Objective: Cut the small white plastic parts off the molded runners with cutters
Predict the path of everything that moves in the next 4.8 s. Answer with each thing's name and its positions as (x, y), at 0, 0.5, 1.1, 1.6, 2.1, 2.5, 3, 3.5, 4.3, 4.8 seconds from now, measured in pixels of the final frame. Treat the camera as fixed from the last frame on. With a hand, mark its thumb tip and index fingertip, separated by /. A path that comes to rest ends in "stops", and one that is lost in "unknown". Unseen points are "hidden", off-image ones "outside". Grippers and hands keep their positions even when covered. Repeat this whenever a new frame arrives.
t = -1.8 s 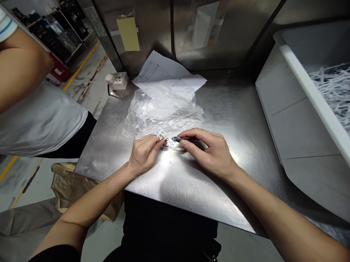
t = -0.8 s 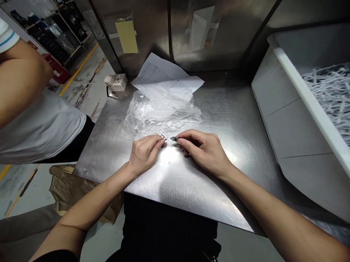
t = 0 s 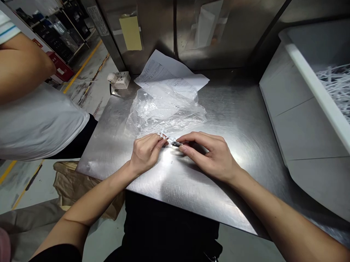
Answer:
small metal cutters: (177, 144) (176, 143) (178, 140) (184, 132) (180, 137) (180, 137) (178, 135) (179, 133) (178, 139) (177, 139)
white plastic molded runner: (166, 138) (166, 138) (169, 140) (173, 145) (176, 146) (176, 146) (177, 145) (177, 142) (177, 147) (177, 148)
left hand: (164, 139)/(165, 145) (165, 139)/(165, 145) (167, 139)/(169, 140) (171, 144)/(172, 148) (173, 149)/(176, 152) (173, 149)/(176, 152) (174, 148)/(177, 152) (173, 144)/(174, 147) stops
right hand: (180, 146)/(177, 143) (179, 144)/(175, 142) (180, 139)/(178, 140) (186, 133)/(184, 133) (183, 138)/(181, 136) (182, 139)/(179, 136) (181, 137)/(177, 136) (181, 133)/(179, 134) (181, 140)/(178, 139) (181, 140)/(177, 139)

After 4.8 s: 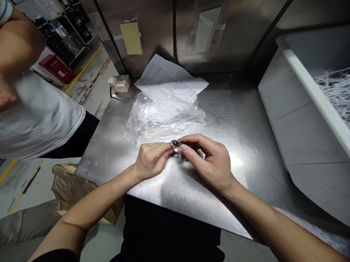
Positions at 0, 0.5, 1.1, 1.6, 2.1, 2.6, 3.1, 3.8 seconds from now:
small metal cutters: (177, 143) (175, 141) (186, 134) (180, 142) (179, 143) (179, 140) (177, 147) (176, 149)
white plastic molded runner: (177, 151) (177, 150) (169, 143) (167, 142) stops
left hand: (172, 149)/(175, 152) (172, 148)/(174, 153) (167, 144)/(170, 149) (164, 143)/(169, 148) (164, 144)/(169, 150) (165, 141)/(166, 148) (164, 142)/(165, 149) (163, 144)/(166, 150)
right hand: (181, 144)/(177, 143) (178, 143)/(175, 142) (188, 134)/(186, 135) (183, 144)/(181, 142) (182, 144)/(179, 142) (182, 141)/(180, 141) (180, 148)/(177, 146) (179, 150)/(175, 148)

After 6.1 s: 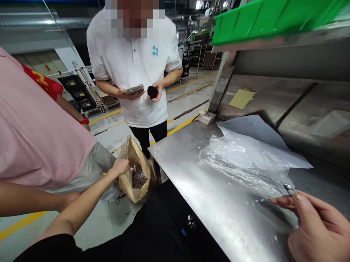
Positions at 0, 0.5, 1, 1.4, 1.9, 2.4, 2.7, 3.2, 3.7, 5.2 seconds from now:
small metal cutters: (290, 190) (299, 191) hidden hidden hidden (269, 187) (262, 186) (259, 186) (257, 186) (253, 185)
white plastic molded runner: hidden hidden hidden hidden outside (246, 187) (247, 190) (249, 189) (249, 191) (246, 192)
left hand: (134, 162)/(129, 163) (219, 198)/(282, 230) unknown
right hand: (287, 189)/(291, 194) (302, 191)/(286, 188) (282, 186)/(279, 191) (276, 184)/(273, 188) (295, 190)/(284, 187) (273, 190)/(270, 187) (263, 189)/(261, 186) (261, 189)/(258, 186) (260, 189)/(258, 185) (255, 188)/(253, 188)

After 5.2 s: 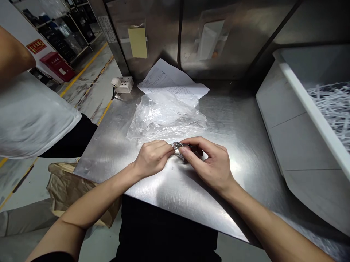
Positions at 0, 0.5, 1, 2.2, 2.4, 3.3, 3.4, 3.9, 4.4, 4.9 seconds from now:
small metal cutters: (178, 145) (177, 146) (177, 142) (182, 143) (181, 142) (180, 146) (179, 146) (178, 146) (185, 138) (183, 142)
white plastic molded runner: (178, 152) (177, 152) (178, 150) (172, 143) (171, 142) (170, 142) (170, 142) (170, 141) (174, 144) (178, 151)
left hand: (172, 149)/(173, 154) (171, 148)/(170, 156) (174, 149)/(175, 153) (168, 144)/(169, 149) (167, 144)/(168, 150) (167, 143)/(168, 150) (167, 143)/(168, 150) (167, 143)/(167, 149) (169, 145)/(171, 150) (173, 153)/(173, 159)
right hand: (180, 147)/(179, 147) (179, 148)/(177, 146) (179, 142)/(178, 143) (183, 144)/(182, 142) (183, 143)/(181, 142) (181, 148)/(180, 146) (181, 148)/(179, 146) (179, 146)/(178, 148) (186, 139)/(186, 140) (185, 144)/(184, 143)

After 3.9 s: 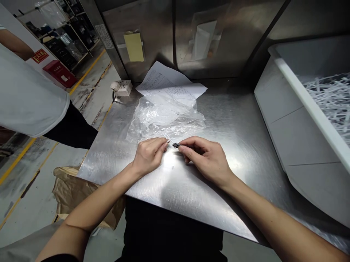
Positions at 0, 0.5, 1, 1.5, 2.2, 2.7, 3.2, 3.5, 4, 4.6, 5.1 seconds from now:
small metal cutters: (177, 146) (184, 138) (181, 142) (180, 142) (179, 140) (178, 144) (177, 145) (175, 145) (180, 139) (182, 141) (180, 142)
white plastic molded runner: (169, 141) (173, 144) (177, 150) (178, 150) (179, 150) (177, 150) (178, 152) (177, 153) (180, 149) (171, 142) (170, 142)
left hand: (166, 144)/(167, 150) (169, 145)/(171, 150) (172, 153)/(173, 159) (172, 154)/(174, 160) (173, 152)/(173, 159) (172, 152)/(173, 158) (171, 153)/(171, 160) (171, 151)/(171, 159) (175, 151)/(178, 149) (166, 144)/(169, 149) (166, 144)/(169, 150)
right hand: (177, 146)/(177, 147) (185, 138)/(185, 139) (184, 144)/(182, 143) (183, 144)/(181, 143) (183, 141)/(182, 142) (180, 146)/(179, 145) (179, 147)/(178, 146) (179, 147)/(177, 146) (182, 139)/(182, 144) (183, 142)/(182, 142) (182, 144)/(181, 144)

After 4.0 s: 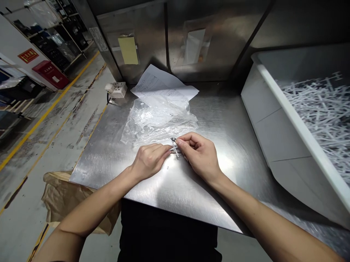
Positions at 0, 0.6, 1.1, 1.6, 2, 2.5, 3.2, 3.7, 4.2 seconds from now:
small metal cutters: (174, 140) (176, 141) (174, 143) (174, 143) (173, 146) (172, 146) (179, 137) (224, 111) (185, 132)
white plastic molded runner: (174, 149) (166, 143) (165, 143) (166, 141) (164, 142) (163, 142) (153, 136) (113, 162) hidden
left hand: (170, 151)/(173, 149) (161, 145)/(164, 149) (161, 145)/(164, 151) (161, 144)/(164, 148) (160, 144)/(163, 148) (160, 145)/(163, 148) (157, 136)/(159, 141) (120, 164)/(123, 163) unknown
right hand: (176, 140)/(176, 144) (177, 142)/(176, 142) (177, 144)/(176, 144) (176, 143)/(176, 146) (174, 147)/(173, 147) (173, 148)/(172, 148) (182, 137)/(182, 141) (225, 112)/(224, 118) (185, 130)/(188, 133)

